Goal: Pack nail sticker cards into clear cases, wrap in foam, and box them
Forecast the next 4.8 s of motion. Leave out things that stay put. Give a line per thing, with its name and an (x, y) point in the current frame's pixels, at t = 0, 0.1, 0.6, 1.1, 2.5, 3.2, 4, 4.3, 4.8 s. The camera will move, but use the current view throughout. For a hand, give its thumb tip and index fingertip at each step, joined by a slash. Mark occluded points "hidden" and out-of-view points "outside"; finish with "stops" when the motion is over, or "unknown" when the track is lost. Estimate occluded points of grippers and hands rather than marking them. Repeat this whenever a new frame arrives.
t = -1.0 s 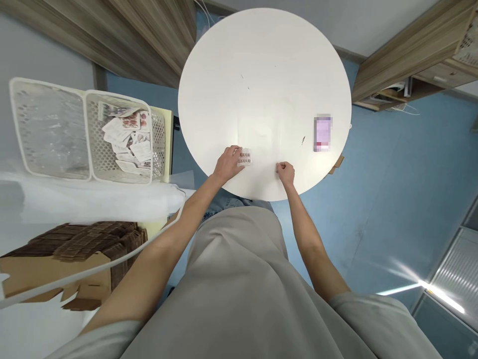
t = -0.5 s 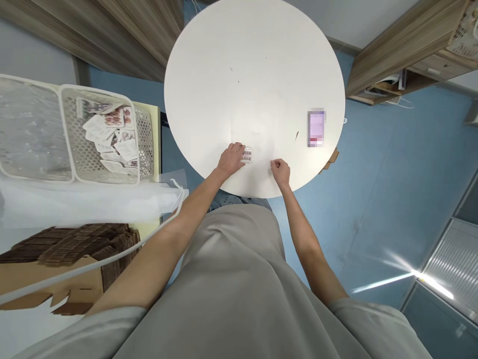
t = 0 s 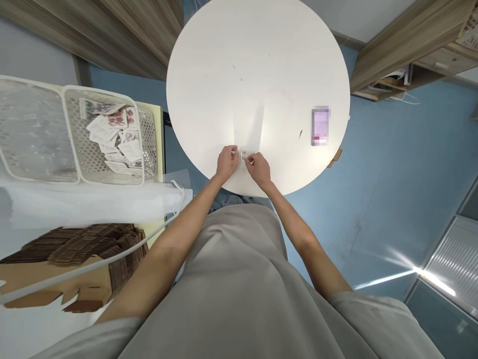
white foam wrap sheet: (249, 146) (247, 145) (245, 147) (246, 148) (247, 138) (243, 132) (242, 134) (243, 160) (240, 154)
left hand: (239, 151)/(240, 147) (235, 150)/(239, 150) (237, 156)/(238, 156) (237, 154)/(238, 156) (244, 164)/(249, 154) (239, 143)/(237, 146) (241, 149)/(246, 138) (243, 174)/(244, 160) (240, 157)/(235, 160)
right hand: (246, 158)/(246, 162) (242, 159)/(242, 163) (246, 158)/(246, 160) (252, 157)/(254, 158) (259, 157)/(253, 150) (252, 141)/(253, 141) (247, 153)/(243, 139) (244, 175)/(243, 163) (246, 153)/(246, 147)

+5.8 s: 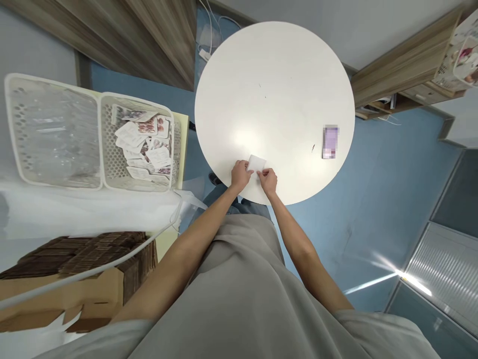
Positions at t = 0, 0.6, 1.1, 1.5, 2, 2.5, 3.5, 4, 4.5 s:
white foam wrap sheet: (256, 165) (216, 148) (217, 152) stops
brown cardboard mailer box: (58, 301) (58, 301) (58, 301) (58, 301) (58, 301) (58, 301) (44, 327) outside (194, 260)
left hand: (252, 170)/(249, 165) (215, 156)/(211, 150) (218, 178)/(213, 170) (229, 195)/(225, 187) (177, 242)/(171, 233) (129, 286)/(126, 277) (86, 324)/(94, 306) outside (198, 274)/(220, 253)
right hand: (258, 170)/(261, 171) (222, 155)/(225, 155) (234, 168)/(237, 172) (237, 182)/(239, 185) (192, 230)/(205, 228) (137, 294)/(163, 283) (158, 270)/(151, 263) (68, 345)/(106, 300) (253, 237)/(257, 236)

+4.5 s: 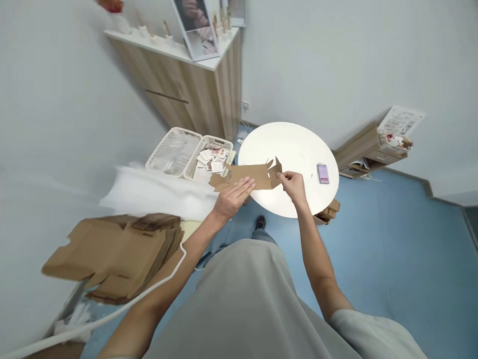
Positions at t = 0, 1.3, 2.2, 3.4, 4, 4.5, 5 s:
brown cardboard mailer box: (247, 177) (282, 180) (282, 180) (283, 178) stops
left hand: (246, 191)/(258, 186) (266, 197)/(270, 189) (268, 191)/(270, 183) (272, 186)/(270, 185) stops
right hand: (278, 172)/(279, 181) (295, 181)/(302, 176) (281, 198)/(287, 179) (280, 196)/(286, 179) (281, 197)/(286, 180) (292, 188)/(296, 180) (294, 189)/(294, 191)

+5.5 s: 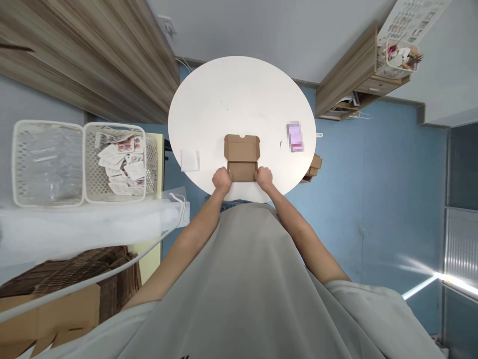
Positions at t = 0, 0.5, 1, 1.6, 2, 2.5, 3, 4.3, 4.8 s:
white foam wrap sheet: (190, 161) (190, 161) (189, 159) (222, 164) (243, 171) stops
left hand: (227, 174)/(228, 174) (229, 169)/(225, 172) (194, 165)/(180, 165) (217, 170)/(212, 165) (236, 171)/(235, 162) (237, 172)/(237, 167) (234, 161)/(229, 156) (230, 153)/(222, 146) (232, 156)/(224, 150)
right hand: (258, 172)/(258, 175) (255, 172)/(260, 176) (265, 177)/(264, 185) (252, 170)/(251, 160) (250, 169)/(248, 165) (252, 171)/(250, 173) (252, 161)/(256, 159) (254, 151)/(261, 145) (254, 153)/(258, 151)

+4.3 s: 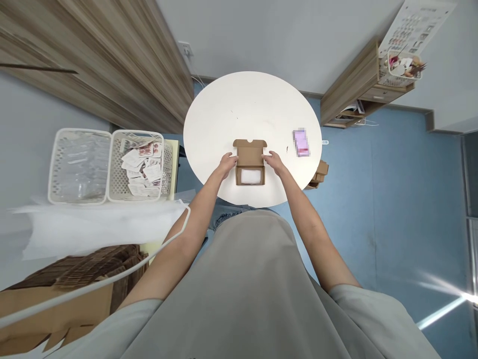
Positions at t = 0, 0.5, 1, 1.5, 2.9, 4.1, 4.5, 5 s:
brown cardboard mailer box: (250, 163) (250, 166) (253, 169) (253, 176) (255, 177) (255, 174) (256, 181) (256, 186)
left hand: (239, 157)/(232, 151) (241, 160)/(233, 155) (241, 167)/(237, 154) (242, 191)/(240, 177) (243, 184)/(243, 181) (242, 174)/(242, 169) (246, 188)/(242, 179) (244, 191)/(241, 186)
right hand: (261, 155)/(268, 150) (261, 158)/(265, 155) (263, 166)/(267, 156) (266, 189)/(265, 177) (267, 186)/(263, 184) (269, 171)/(267, 168) (268, 189)/(269, 183) (265, 191)/(267, 191)

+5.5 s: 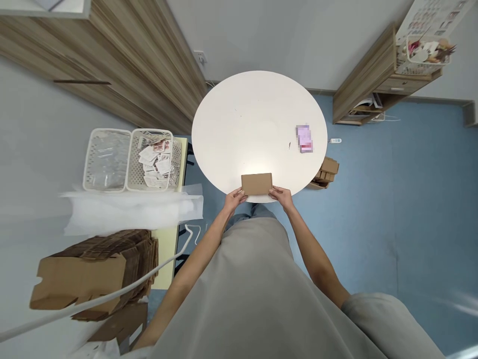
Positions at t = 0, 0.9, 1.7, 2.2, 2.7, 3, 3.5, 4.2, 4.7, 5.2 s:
brown cardboard mailer box: (257, 184) (305, 221) (334, 184) (324, 176) (324, 171) (325, 171) (325, 171) hidden hidden hidden
left hand: (246, 189)/(244, 186) (294, 224)/(290, 217) (324, 187)/(322, 184) (317, 180)/(316, 179) (319, 177)/(319, 175) (332, 180)/(330, 179) (339, 181)/(332, 181) (219, 215)/(223, 205) (139, 207)/(153, 200) (113, 198)/(134, 194)
right hand: (268, 190)/(270, 187) (315, 235)/(318, 233) (344, 190)/(342, 192) unknown

